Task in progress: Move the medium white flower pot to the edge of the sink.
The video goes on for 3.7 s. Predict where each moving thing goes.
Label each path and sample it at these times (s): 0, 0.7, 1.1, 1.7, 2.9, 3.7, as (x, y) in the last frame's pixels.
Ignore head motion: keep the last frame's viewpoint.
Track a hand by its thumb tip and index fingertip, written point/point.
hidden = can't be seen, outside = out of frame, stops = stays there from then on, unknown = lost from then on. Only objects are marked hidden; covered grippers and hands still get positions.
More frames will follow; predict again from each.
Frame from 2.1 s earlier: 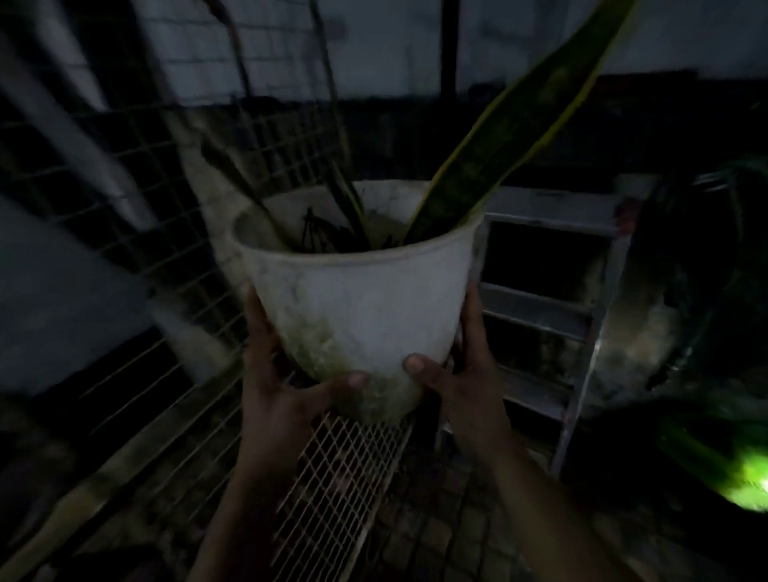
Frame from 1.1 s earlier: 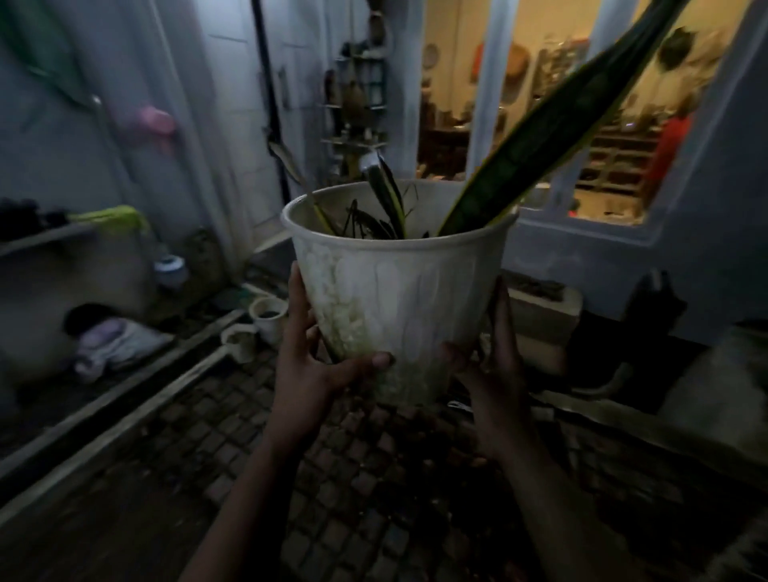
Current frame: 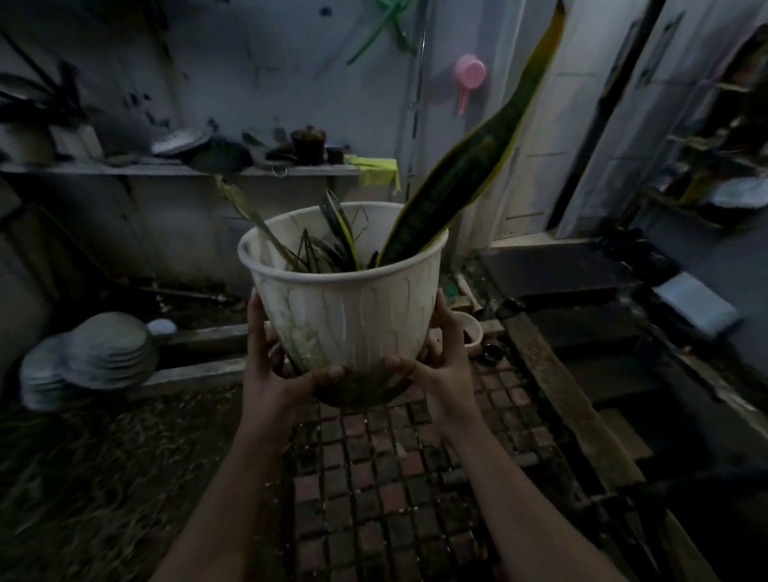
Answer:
white flower pot with snake plant: (346, 300) (370, 231) (368, 304) (359, 345) (358, 357) (361, 356)
left hand: (344, 378)/(260, 290) (373, 261)/(326, 228) (372, 323)/(343, 311) (361, 363)/(338, 343) (354, 367)/(334, 354) (356, 369)/(350, 364)
right hand: (385, 362)/(426, 293) (390, 260)/(406, 236) (383, 323)/(393, 301) (370, 361)/(379, 345) (370, 365)/(373, 358) (368, 363)/(368, 364)

